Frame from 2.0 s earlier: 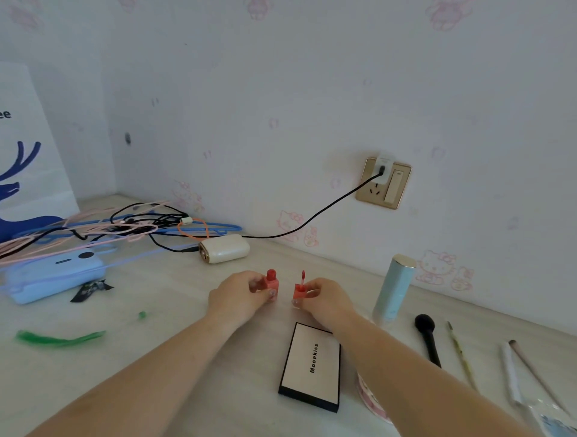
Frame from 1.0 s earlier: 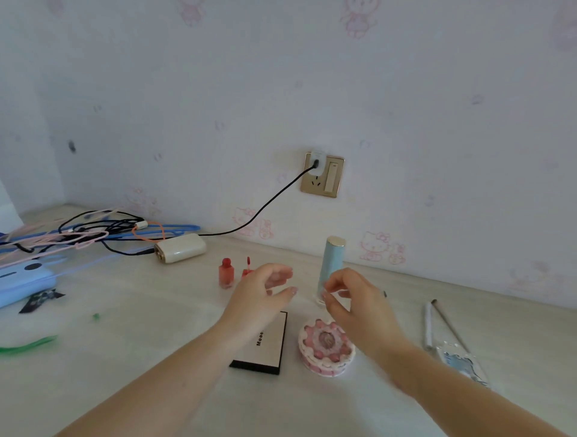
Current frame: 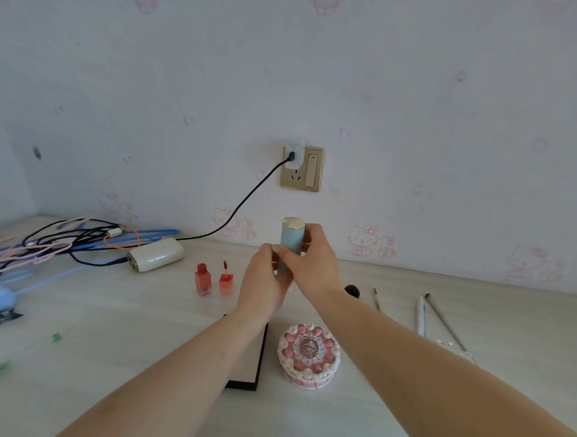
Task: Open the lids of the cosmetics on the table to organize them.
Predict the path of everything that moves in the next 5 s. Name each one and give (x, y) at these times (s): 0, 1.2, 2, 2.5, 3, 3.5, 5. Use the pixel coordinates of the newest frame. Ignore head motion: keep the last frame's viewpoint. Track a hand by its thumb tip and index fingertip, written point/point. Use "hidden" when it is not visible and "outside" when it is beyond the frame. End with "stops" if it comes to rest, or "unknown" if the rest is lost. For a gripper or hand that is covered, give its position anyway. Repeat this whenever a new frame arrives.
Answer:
light blue pump bottle: (285, 263) (261, 273) stops
light blue bottle cap: (292, 232) (292, 280) (288, 286) stops
black powder brush: (352, 293) (352, 293) (352, 293) (352, 293) (352, 293) (353, 311) (164, 419)
left hand: (289, 260)/(287, 252) (270, 275)/(259, 264) (272, 282)/(241, 246) (297, 280)/(309, 271) (360, 315)/(349, 321) (346, 308)/(332, 311) (131, 411)/(145, 390)
right hand: (276, 244)/(293, 227) (289, 284)/(289, 266) (282, 290)/(309, 249) (389, 274)/(397, 246) (372, 317)/(349, 298) (362, 303)/(350, 298) (185, 426)/(188, 399)

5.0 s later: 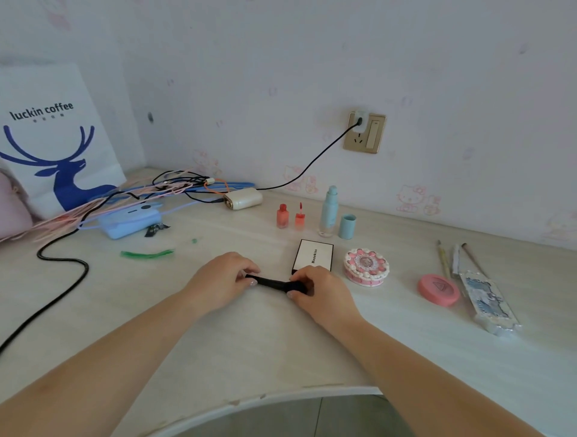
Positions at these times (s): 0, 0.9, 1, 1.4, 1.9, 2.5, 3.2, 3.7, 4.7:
thin yellow brush: (420, 259) (420, 259) (420, 259) (426, 273) (411, 263) (404, 247) (352, 263) (347, 282) (271, 301)
left hand: (254, 281)/(260, 272) (423, 245)/(423, 242) (435, 251)/(430, 245) (448, 266)/(433, 252) (427, 260)/(422, 254) (414, 245)/(411, 243) (352, 273)/(346, 271) (246, 291)/(255, 286) (240, 313)/(246, 306)
right hand: (290, 290)/(289, 278) (480, 248)/(476, 241) (480, 244)/(472, 237) (449, 250)/(436, 247) (446, 258)/(444, 254) (450, 242)/(435, 238) (393, 261)/(377, 258) (369, 291)/(353, 280) (287, 306)/(282, 290)

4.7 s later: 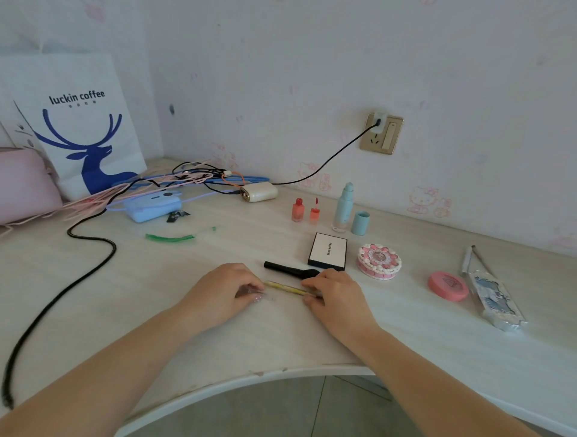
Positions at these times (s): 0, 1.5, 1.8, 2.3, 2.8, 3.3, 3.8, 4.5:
silver makeup pen: (466, 260) (466, 260) (466, 260) (465, 256) (454, 238) (423, 244) (351, 254) (307, 270)
left hand: (260, 296)/(265, 290) (413, 252)/(415, 250) (460, 254)/(454, 250) (468, 260)/(456, 256) (450, 239)/(449, 231) (409, 244)/(405, 240) (334, 253)/(336, 247) (289, 269)/(295, 265)
right hand: (305, 292)/(299, 278) (485, 273)/(494, 260) (508, 265)/(499, 248) (465, 262)/(452, 250) (467, 239)/(463, 247) (438, 250)/(437, 250) (349, 259)/(358, 254) (322, 261)/(320, 284)

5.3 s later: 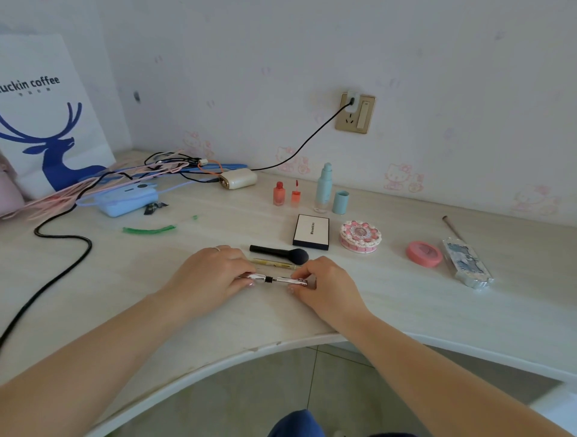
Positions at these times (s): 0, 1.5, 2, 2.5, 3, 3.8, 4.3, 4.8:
thin pale pink brush: (455, 232) (455, 232) (461, 230) (463, 231) (455, 198) (269, 292) (261, 294) (271, 264)
left hand: (254, 280)/(254, 279) (409, 227)/(412, 222) (445, 222)/(454, 213) (454, 225)/(454, 224) (407, 206)/(415, 202) (229, 295)/(240, 286) (230, 294)/(231, 290) (254, 229)/(262, 217)
right hand: (291, 283)/(291, 275) (461, 232)/(462, 227) (461, 233)/(462, 229) (479, 235)/(467, 233) (466, 214)/(463, 211) (316, 295)/(313, 297) (309, 298)/(305, 297) (338, 236)/(329, 221)

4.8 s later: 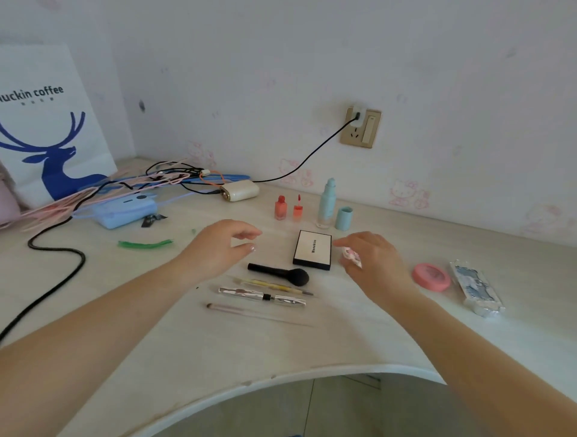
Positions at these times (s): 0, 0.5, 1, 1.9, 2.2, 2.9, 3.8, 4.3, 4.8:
black and white Moonkiss palette: (314, 249) (314, 245) (307, 215) (365, 209) (397, 213) (441, 212) (420, 230) (424, 233) (424, 233)
pink and white cake-shaped compact: (352, 258) (352, 258) (352, 258) (352, 258) (352, 258) (352, 258) (352, 258) (352, 258) (366, 254)
left hand: (254, 247)/(263, 234) (311, 250)/(299, 246) (290, 216)/(296, 202) (358, 199)/(379, 199) (385, 203)/(410, 211) (396, 207)/(411, 209) (383, 225)/(393, 224) (378, 221)/(384, 221) (363, 269)/(348, 234)
right hand: (342, 256)/(332, 240) (319, 259)/(323, 245) (317, 239)/(312, 217) (362, 218)/(357, 192) (397, 216)/(389, 197) (467, 213)/(449, 215) (436, 230)/(429, 241) (441, 228)/(445, 240) (372, 263)/(367, 235)

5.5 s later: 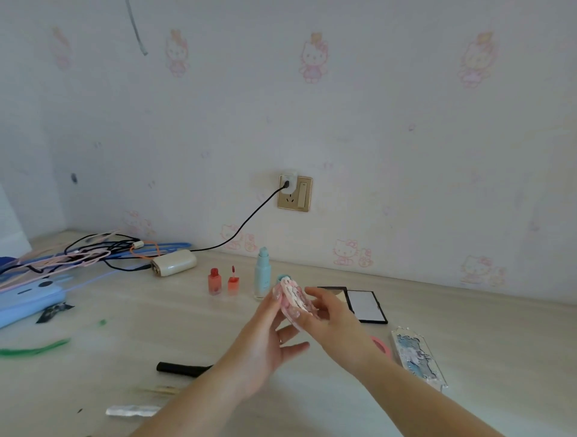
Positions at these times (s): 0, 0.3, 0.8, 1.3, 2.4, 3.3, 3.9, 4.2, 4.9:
pink and white cake-shaped compact: (296, 300) (301, 313) (287, 314) (246, 322) (234, 324) stops
round pink blush compact: (380, 345) (380, 345) (380, 345) (380, 345) (380, 345) (369, 352) (363, 327) (346, 349) (336, 385)
left hand: (287, 285)/(303, 283) (282, 296)/(313, 301) (248, 298)/(284, 307) (243, 309)/(237, 311) (236, 324)/(218, 282) (371, 373)/(356, 319) (344, 314)/(364, 310) (318, 321)/(362, 335) (315, 355)/(359, 373)
right hand: (289, 308)/(298, 288) (283, 315)/(295, 271) (332, 267)/(306, 291) (293, 292)/(276, 303) (300, 284)/(293, 287) (371, 366)/(369, 329) (354, 342)/(355, 309) (343, 376)/(333, 326) (334, 352)/(325, 351)

